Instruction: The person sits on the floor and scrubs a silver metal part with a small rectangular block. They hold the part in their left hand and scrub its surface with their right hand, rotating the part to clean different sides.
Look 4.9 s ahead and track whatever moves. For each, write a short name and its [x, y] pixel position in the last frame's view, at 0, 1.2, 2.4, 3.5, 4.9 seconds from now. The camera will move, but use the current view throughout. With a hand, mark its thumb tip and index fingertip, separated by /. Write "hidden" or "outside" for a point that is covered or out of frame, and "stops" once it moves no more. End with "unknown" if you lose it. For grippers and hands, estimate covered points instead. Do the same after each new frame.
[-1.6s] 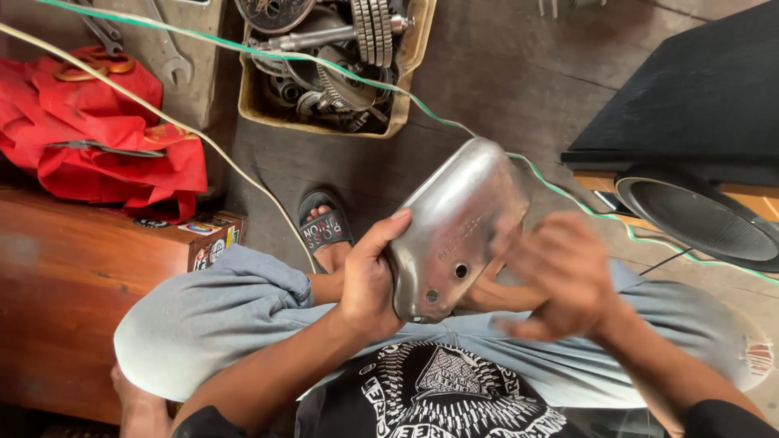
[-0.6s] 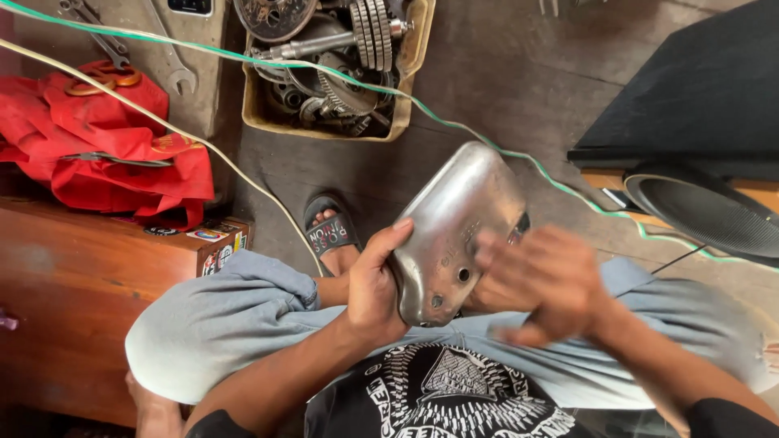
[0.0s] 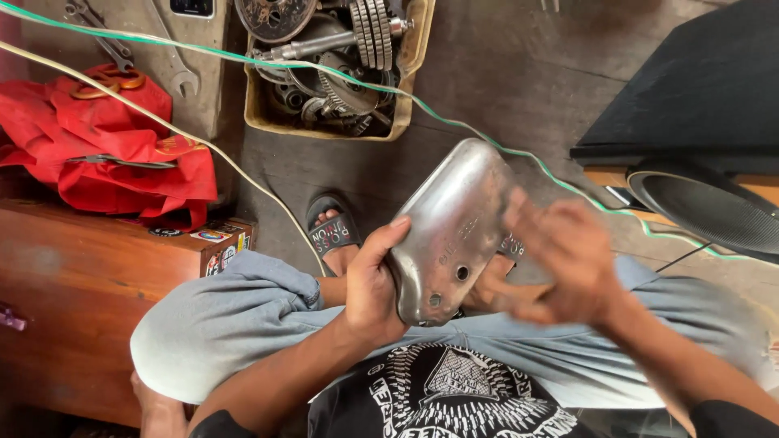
small gray sanding block: hidden hidden hidden [497, 210] [502, 243]
left hand: [396, 225]/[436, 215] [408, 229]/[441, 220] [413, 229]/[451, 218] [407, 232]/[441, 227] [404, 226]/[446, 223]
right hand: [497, 302]/[505, 222] [495, 318]/[503, 234] [507, 325]/[511, 233] [490, 328]/[493, 237] [544, 285]/[541, 242]

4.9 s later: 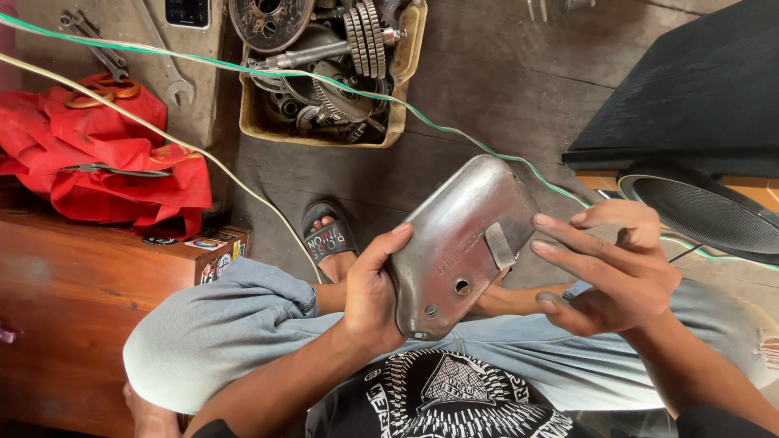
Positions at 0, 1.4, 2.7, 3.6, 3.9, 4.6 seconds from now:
silver metal cover: [459, 245] [459, 249] [442, 274] [457, 290] [449, 288] [450, 278]
small gray sanding block: [499, 246] [499, 246] [494, 242] [496, 300] [490, 290] [487, 280]
left hand: [398, 233]/[440, 228] [396, 234]/[437, 231] [387, 264]/[431, 257] [401, 281]/[445, 269] [393, 279]/[436, 265] [394, 269]/[438, 257]
right hand: [539, 291]/[536, 247] [539, 332]/[558, 292] [504, 358]/[484, 278] [510, 399]/[493, 305] [503, 389]/[484, 301] [494, 377]/[487, 291]

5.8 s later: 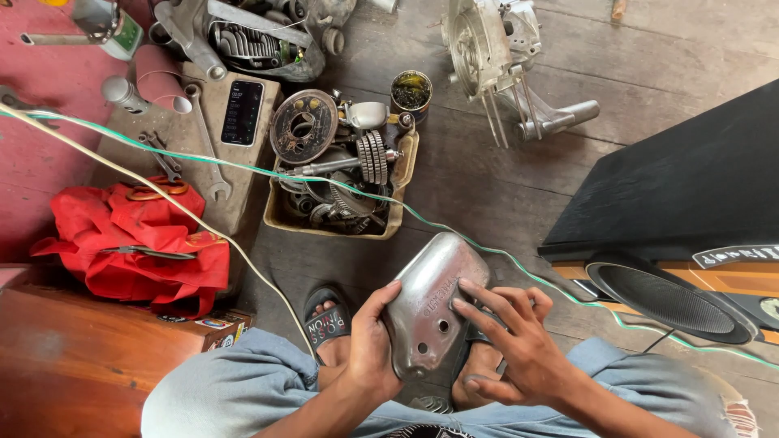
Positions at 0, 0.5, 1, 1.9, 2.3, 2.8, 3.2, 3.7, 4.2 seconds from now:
small gray sanding block: [461, 296] [481, 276] [485, 273] [469, 294] [467, 291] [464, 292] [476, 274] [478, 271] hidden
right hand: [468, 380]/[456, 306] [479, 366]/[476, 291] [482, 368]/[477, 291] [481, 383]/[467, 302] [482, 381]/[466, 298] [476, 378]/[463, 297] [476, 372]/[466, 292] stops

